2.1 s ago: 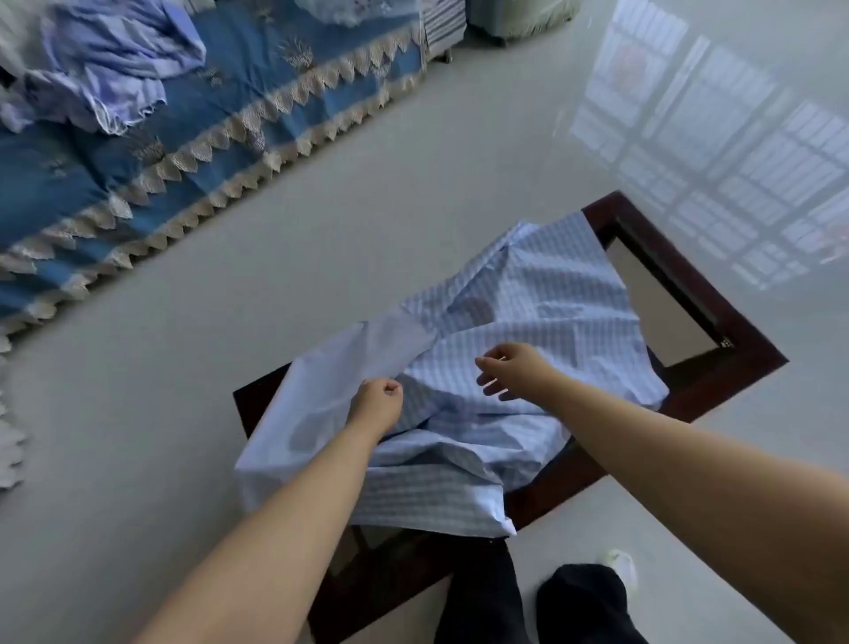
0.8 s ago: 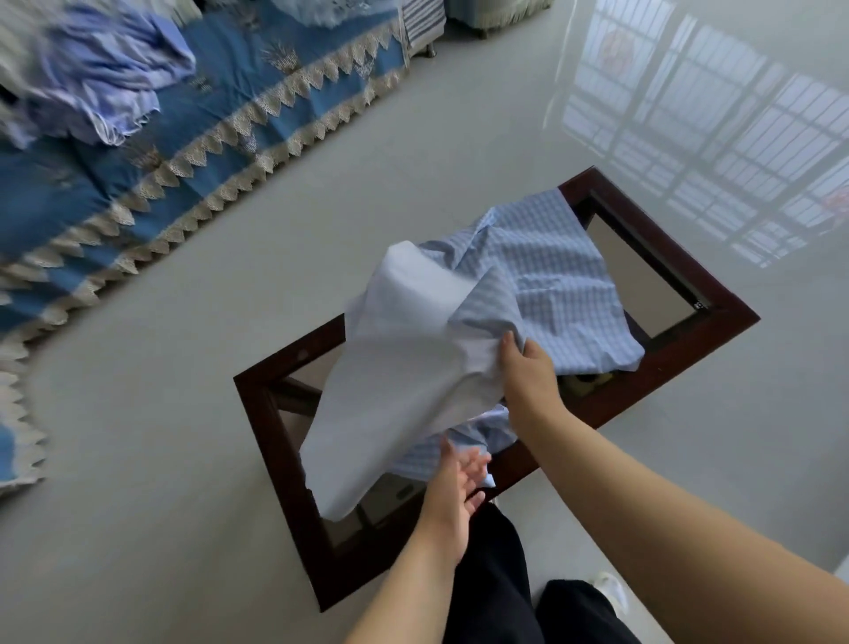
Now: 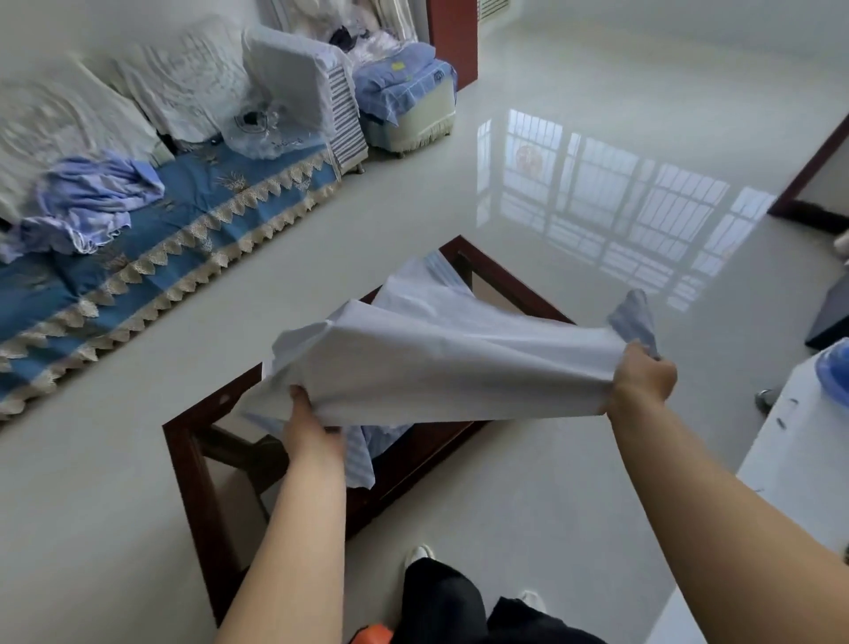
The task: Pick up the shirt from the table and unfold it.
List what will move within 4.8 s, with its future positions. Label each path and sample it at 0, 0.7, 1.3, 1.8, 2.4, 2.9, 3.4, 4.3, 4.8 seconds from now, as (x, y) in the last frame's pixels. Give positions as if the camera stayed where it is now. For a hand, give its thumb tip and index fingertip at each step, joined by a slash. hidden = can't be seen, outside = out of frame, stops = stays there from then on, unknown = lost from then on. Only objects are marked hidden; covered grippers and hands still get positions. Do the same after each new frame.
light blue checkered shirt: (444, 359) (435, 400) (451, 419) (472, 411) (571, 453) (607, 467) (658, 464) (769, 557) (707, 483)
left hand: (299, 377)/(313, 384) (579, 526)/(573, 514) (484, 464)/(557, 522) (392, 448)/(399, 447) (619, 396)/(622, 401) outside/(843, 638) (621, 405)/(644, 467) outside (789, 327)/(821, 330)
right hand: (638, 344)/(637, 354) (513, 378)/(515, 384) (548, 448)/(558, 468) (609, 456)/(613, 473) (784, 483)/(738, 492) (797, 505)/(755, 508) (847, 534)/(825, 534) outside outside

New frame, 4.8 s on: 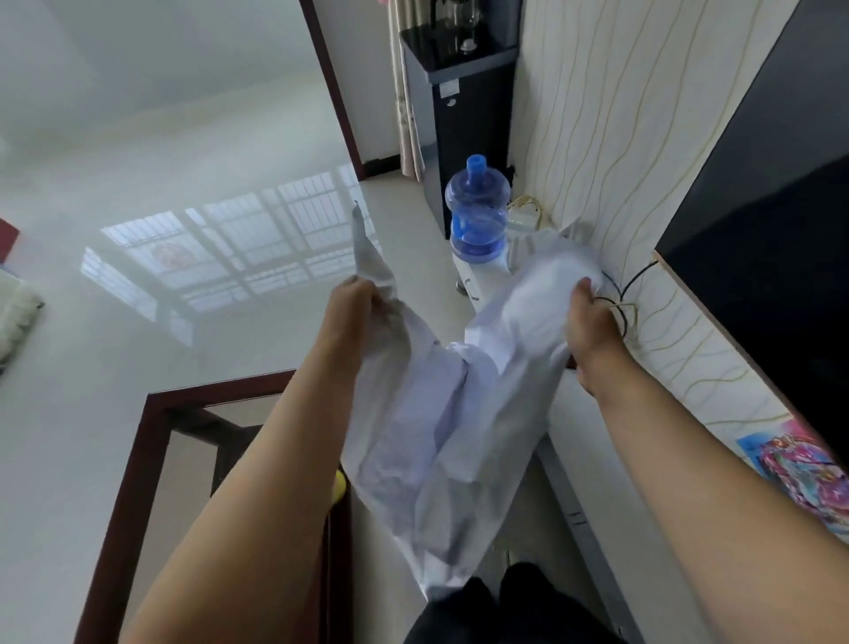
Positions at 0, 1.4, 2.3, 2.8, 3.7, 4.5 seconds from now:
light blue checkered shirt: (451, 425) (446, 523) (445, 548) (454, 520) (446, 536) (453, 543)
left hand: (379, 304)/(390, 294) (394, 426)/(408, 436) (365, 426)/(389, 447) (393, 460)/(415, 428) (393, 427)/(373, 443) (371, 411)/(367, 442)
right hand: (580, 275)/(562, 299) (396, 477)/(385, 479) (402, 450)/(412, 455) (381, 417)/(380, 420) (369, 393)/(368, 398) (371, 389)/(377, 395)

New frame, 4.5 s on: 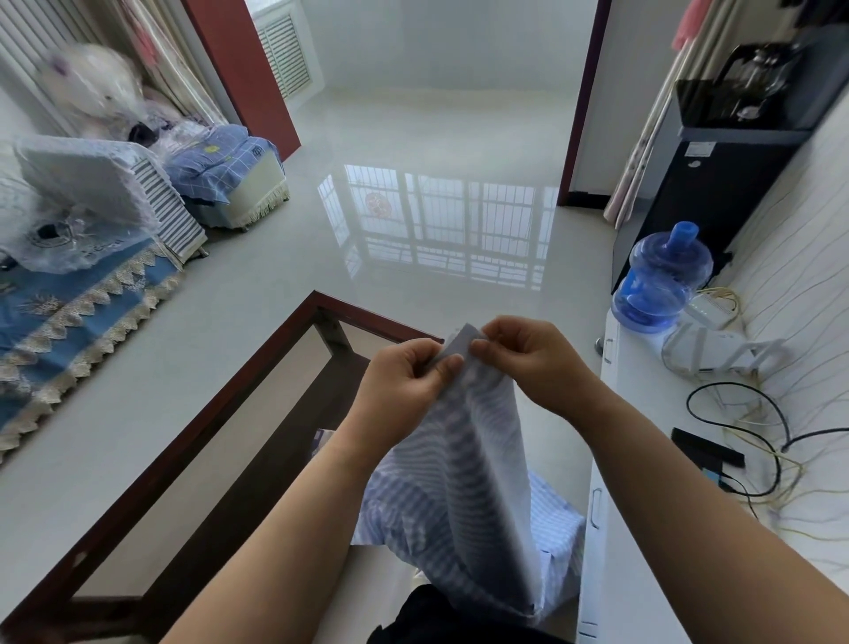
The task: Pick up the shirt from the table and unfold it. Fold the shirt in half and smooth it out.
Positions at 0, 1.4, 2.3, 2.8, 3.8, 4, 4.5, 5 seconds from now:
light blue checkered shirt: (464, 491) (435, 424) (457, 447) (462, 430) (501, 368) (511, 377) (520, 385) (490, 398)
left hand: (461, 356)/(446, 380) (392, 339)/(389, 361) (452, 286)/(443, 305) (414, 367)/(395, 348) (350, 327)/(314, 362) (369, 360)/(345, 379) (309, 401)/(319, 400) (229, 326)/(244, 324)
right hand: (470, 343)/(472, 352) (600, 154)/(592, 169) (455, 294)/(436, 235) (488, 264)/(502, 268) (674, 167)/(668, 164) (641, 178)/(630, 171) (656, 181)/(645, 184) (696, 240)/(680, 230)

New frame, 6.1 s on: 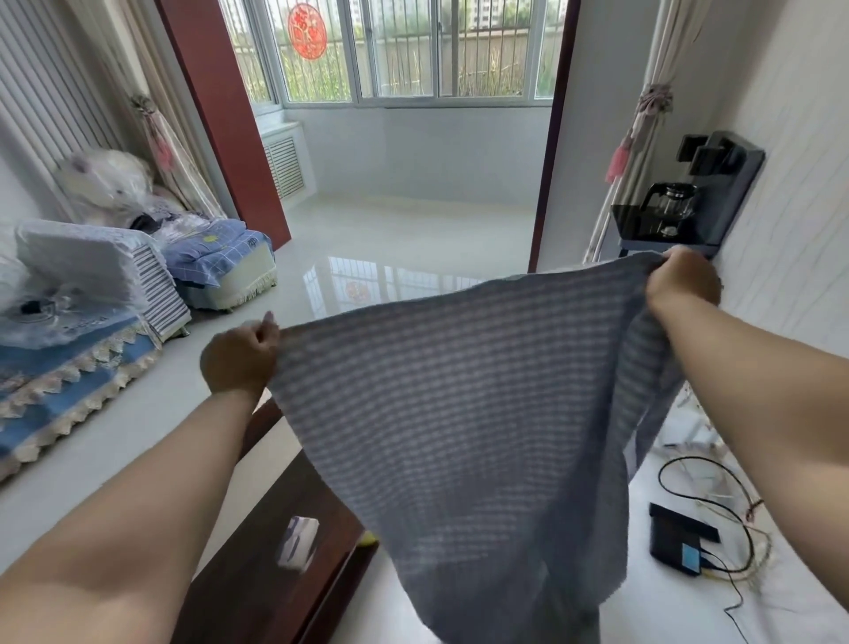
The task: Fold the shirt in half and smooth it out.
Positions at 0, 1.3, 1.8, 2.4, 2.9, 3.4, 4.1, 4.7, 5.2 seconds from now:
light blue checkered shirt: (484, 438) (467, 457) (454, 470) (443, 459) (452, 462) (468, 461) (487, 453) (494, 434) (477, 429)
left hand: (272, 315)/(266, 343) (299, 403)/(274, 394) (436, 352)/(449, 351) (434, 345)/(429, 358) (446, 291)/(453, 310) (449, 292)/(445, 315) (479, 270)/(465, 293) (478, 225)/(473, 251) (451, 201)/(458, 223)
right hand: (671, 262)/(668, 256) (563, 276)/(543, 278) (483, 291)/(468, 265) (457, 278)/(454, 267) (451, 293)/(467, 280) (469, 301)/(472, 302) (525, 355)/(520, 366) (542, 381)/(545, 391) (512, 448)/(513, 452)

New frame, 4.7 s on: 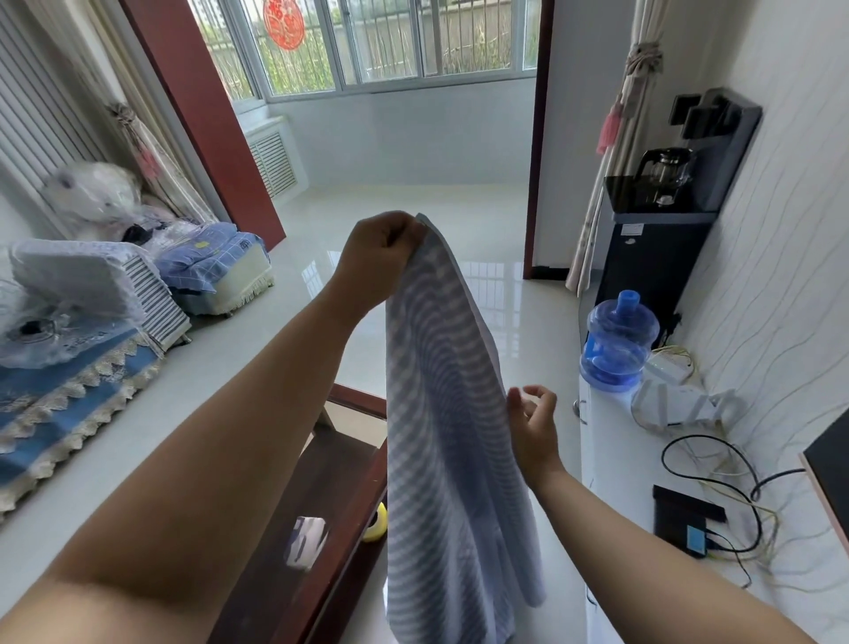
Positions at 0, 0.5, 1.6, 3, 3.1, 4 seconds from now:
light blue checkered shirt: (458, 445) (441, 439) (465, 429) (439, 491) (432, 494) (413, 499)
left hand: (420, 224)/(418, 252) (385, 201)/(393, 225) (273, 280)/(289, 287) (435, 346)/(427, 334) (434, 351)/(424, 349) (426, 370)/(417, 377)
right hand: (510, 383)/(519, 391) (491, 450)/(491, 455) (588, 281)/(589, 287) (425, 340)/(431, 345) (423, 344)/(426, 351) (439, 415)/(444, 419)

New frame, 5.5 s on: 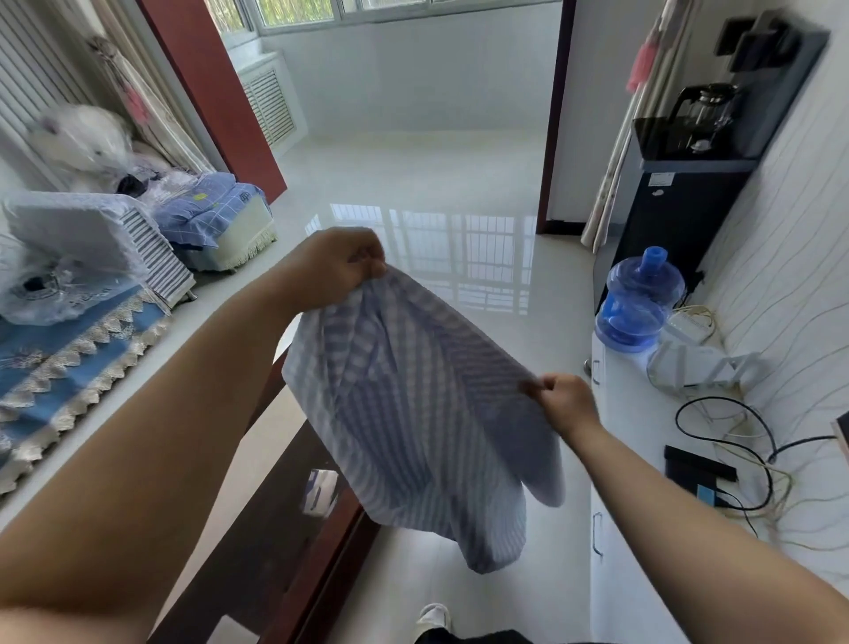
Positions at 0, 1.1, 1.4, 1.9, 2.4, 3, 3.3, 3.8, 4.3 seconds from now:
light blue checkered shirt: (424, 412) (440, 409) (445, 423) (458, 460) (441, 462) (434, 449) (437, 455) (439, 473) (423, 467)
left hand: (380, 264)/(380, 267) (314, 307)/(316, 307) (362, 311)/(364, 294) (453, 344)/(452, 342) (445, 338)/(426, 350) (431, 337)/(416, 351) (438, 344)/(416, 359) (447, 358)/(423, 373) (429, 348)/(399, 360)
right hand: (519, 383)/(531, 405) (527, 296)/(544, 323) (505, 305)/(521, 331) (431, 329)/(451, 348) (503, 356)/(501, 351) (434, 366)/(448, 357) (463, 357)/(486, 365) (509, 436)/(489, 380) (492, 446)/(496, 434)

